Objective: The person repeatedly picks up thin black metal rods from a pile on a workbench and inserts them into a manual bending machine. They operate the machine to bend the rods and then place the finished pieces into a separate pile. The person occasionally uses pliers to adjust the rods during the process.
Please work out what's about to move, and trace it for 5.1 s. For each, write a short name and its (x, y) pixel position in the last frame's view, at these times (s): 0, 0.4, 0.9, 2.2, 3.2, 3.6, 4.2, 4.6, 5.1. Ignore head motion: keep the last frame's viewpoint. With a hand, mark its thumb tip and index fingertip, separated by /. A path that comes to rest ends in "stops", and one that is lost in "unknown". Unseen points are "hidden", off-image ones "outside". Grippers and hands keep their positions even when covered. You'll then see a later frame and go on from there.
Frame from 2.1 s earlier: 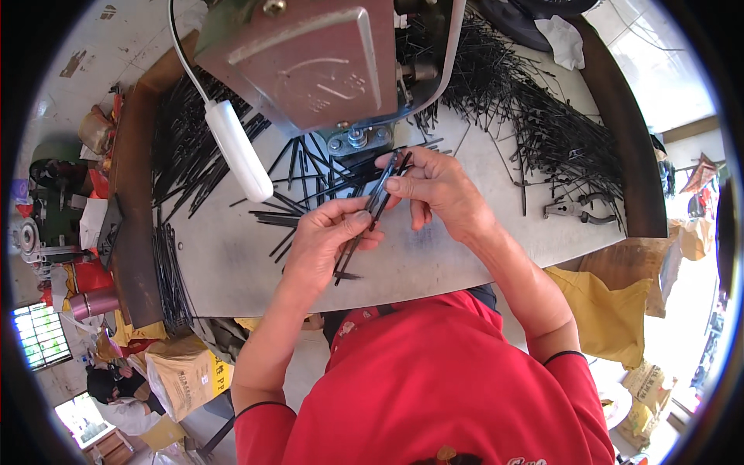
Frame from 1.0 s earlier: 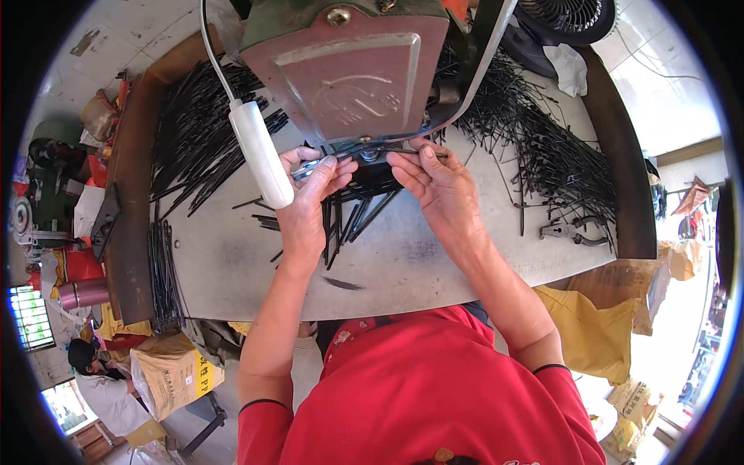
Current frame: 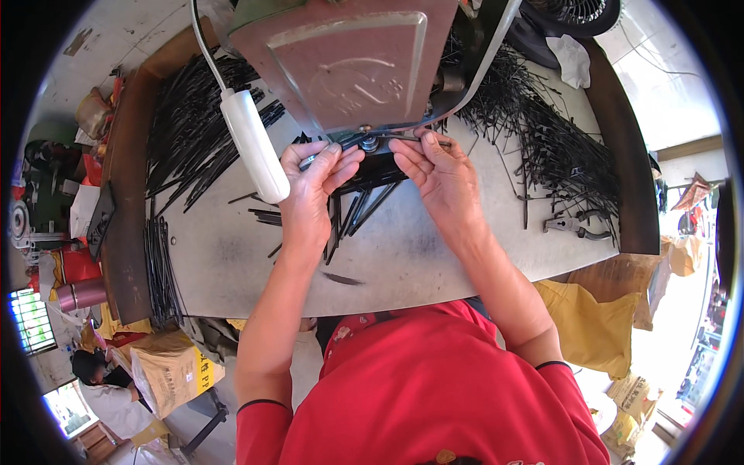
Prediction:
black hinged metal rib assembly: (367, 136) (365, 137) (366, 138) (280, 222) (350, 213) (351, 214) (352, 214) (350, 210) (369, 228)
long thin black rod: hidden hidden hidden (523, 204) (412, 226) (412, 227) (414, 227) (413, 221) (419, 225)
left hand: (329, 148)/(326, 148) (325, 151)/(319, 150) (327, 150)/(319, 150) (281, 151)/(292, 144) (362, 147)/(359, 141) (362, 144)/(359, 140) (362, 146)/(361, 140) (362, 144)/(359, 141) (369, 167)/(358, 170)
right hand: (432, 136)/(423, 136) (431, 133)/(421, 134) (432, 132)/(422, 133) (537, 213)/(534, 202) (385, 148)/(383, 158) (382, 145)/(375, 151) (383, 144)/(376, 150) (380, 144)/(375, 149) (391, 164)/(384, 171)

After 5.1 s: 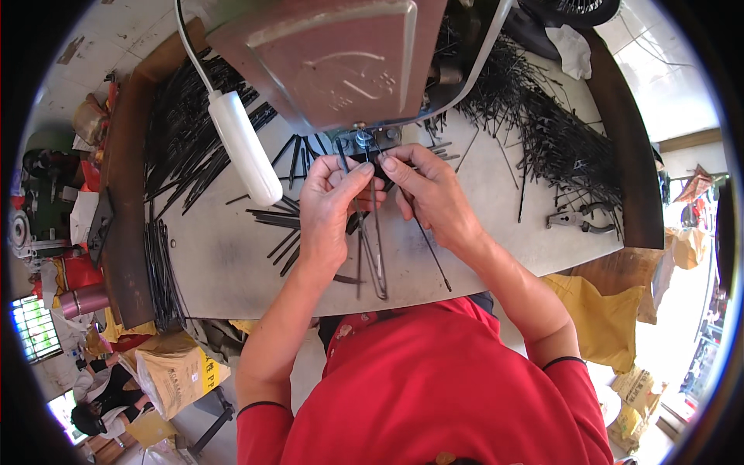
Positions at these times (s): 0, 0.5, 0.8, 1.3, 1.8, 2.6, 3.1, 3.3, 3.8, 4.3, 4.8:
black hinged metal rib assembly: (369, 227) (380, 223) (384, 206) (384, 212) (375, 216) (182, 266) stops
short thin metal wire link: (467, 150) (467, 150) (467, 150) (467, 150) (467, 150) (467, 176) (458, 185) (420, 195) (389, 217) (378, 154) (378, 155)
short black metal strut: hidden hidden hidden hidden hidden (379, 198) (357, 199) (381, 202) (358, 194) (351, 161) (349, 162)
left hand: (366, 165)/(355, 169) (373, 159)/(358, 165) (369, 147)/(355, 151) (369, 150)/(353, 157) (364, 145)/(348, 153) (357, 218)/(354, 210) (373, 206)/(378, 197) (393, 215)/(391, 204) (327, 173)/(343, 169) (354, 150)/(354, 136) (353, 152)/(356, 138)
right hand: (389, 161)/(382, 168) (393, 163)/(381, 168) (387, 148)/(374, 154) (387, 152)/(374, 159) (382, 149)/(373, 163) (491, 172)/(493, 168) (466, 199)/(464, 189) (428, 203)/(427, 191) (395, 216)/(393, 215) (391, 167)/(391, 153) (391, 168)/(391, 151)

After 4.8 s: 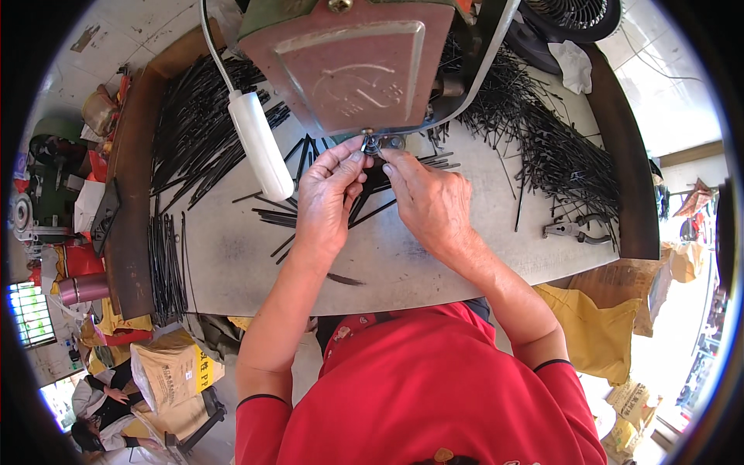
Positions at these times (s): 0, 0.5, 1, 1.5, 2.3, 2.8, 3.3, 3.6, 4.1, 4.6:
short thin metal wire link: (384, 159) (383, 159) (383, 159) (382, 160) (379, 159) (406, 196) (451, 222) (394, 248) hidden hidden
short black metal strut: (355, 166) (356, 166) (358, 166) (360, 167) (363, 151) (396, 200) (481, 230) (447, 210) (396, 182) (392, 180)
long black metal rib: hidden hidden hidden hidden hidden hidden hidden (173, 195) (349, 219) (353, 217)
left hand: (359, 156)/(362, 143) (361, 156)/(362, 144) (364, 155)/(365, 143) (362, 157)/(366, 144) (367, 154)/(368, 144) (356, 198)/(358, 183) (189, 178)/(189, 173) (203, 149)/(205, 139) (358, 161)/(358, 145) (362, 159)/(363, 143)
right hand: (395, 173)/(395, 157) (395, 173)/(393, 154) (394, 173)/(392, 153) (392, 177)/(391, 157) (402, 168)/(397, 159) (421, 197)/(417, 186) (474, 220)/(458, 190) (436, 246)/(395, 223) (389, 162)/(384, 164) (386, 159)/(380, 161)

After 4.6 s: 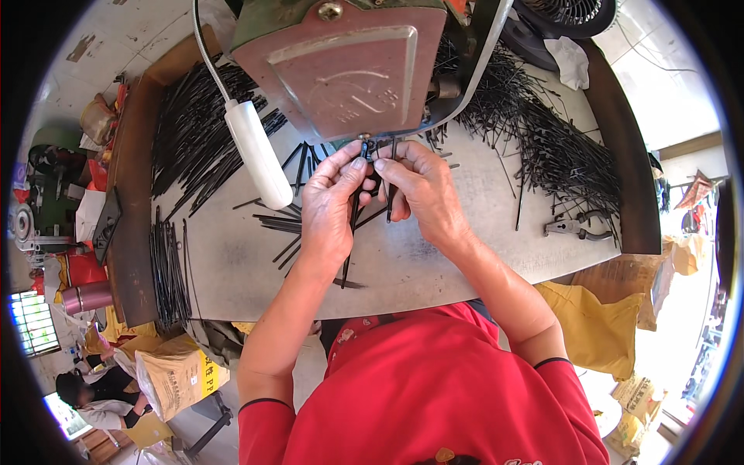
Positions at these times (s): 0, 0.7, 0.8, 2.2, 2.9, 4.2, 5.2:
short black metal strut: (391, 183) (389, 182) (389, 182) (360, 181) hidden hidden hidden
long black metal rib: (353, 221) (354, 222) (354, 222) (362, 232) (374, 158) (367, 144) (362, 227)
left hand: (360, 162)/(361, 146) (358, 163)/(362, 148) (358, 163)/(362, 148) (367, 214)/(357, 194) (322, 184)/(317, 173) (319, 149)/(303, 136) (357, 162)/(358, 156)
right hand: (384, 162)/(379, 164) (381, 168)/(381, 167) (381, 167)/(381, 166) (364, 183)/(365, 172) (412, 145)/(408, 148) (432, 118)/(419, 122) (416, 187)/(405, 164)

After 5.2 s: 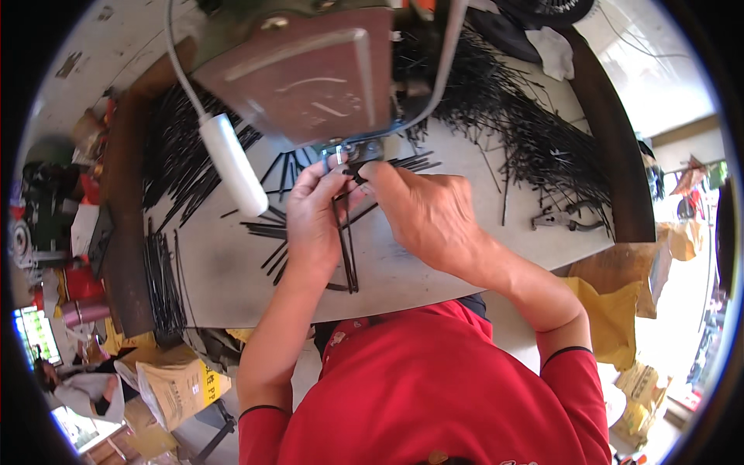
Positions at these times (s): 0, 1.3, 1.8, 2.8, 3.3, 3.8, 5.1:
long black metal rib: (345, 230) (338, 223) (340, 224) (339, 227) (336, 227) (368, 233) (353, 246)
long thin black rod: hidden (397, 229) (398, 226) (396, 227) (426, 217) (410, 231) (394, 240)
left hand: (336, 166)/(337, 160) (341, 153)/(341, 150) (343, 154)/(343, 151) (342, 155)/(341, 152) (344, 160)/(339, 159) (357, 171)/(341, 175) (333, 167)/(317, 170)
right hand: (394, 188)/(382, 165) (358, 158)/(353, 164) (359, 155)/(353, 159) (360, 155)/(355, 162) (358, 154)/(359, 165) (371, 166)/(362, 176) (349, 164)/(343, 178)

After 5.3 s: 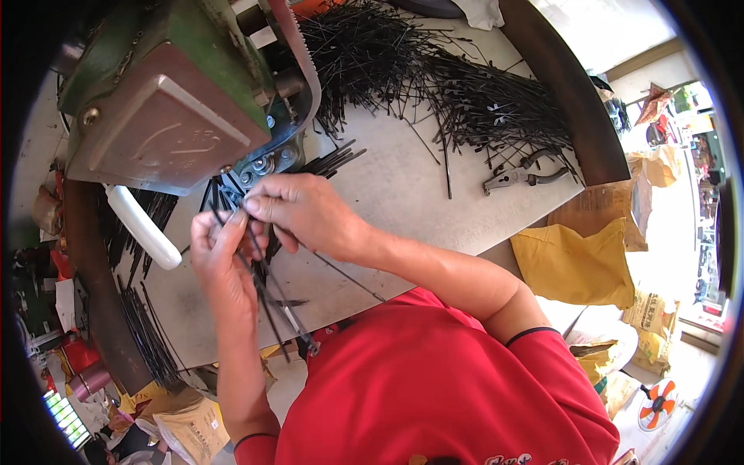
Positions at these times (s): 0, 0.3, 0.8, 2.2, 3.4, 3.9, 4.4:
long black metal rib: (270, 285) (255, 298) (285, 278) (343, 225) (312, 223) (312, 223) (341, 227)
long thin black rod: (322, 258) (324, 255) (327, 251) (288, 267) (285, 277) (285, 276) (290, 297)
black-handled pliers: (520, 174) (520, 174) (520, 174) (516, 179) (329, 247) (330, 246) (326, 255)
left hand: (232, 218)/(225, 220) (214, 238)/(205, 235) (251, 219)/(241, 224) (277, 206)/(282, 192) (266, 213)/(264, 213) stops
right hand: (255, 203)/(257, 218) (279, 229)/(282, 226) (295, 226)/(286, 223) (532, 209)/(536, 210) (362, 287)/(356, 279) (362, 288)/(356, 277) (346, 304)/(330, 283)

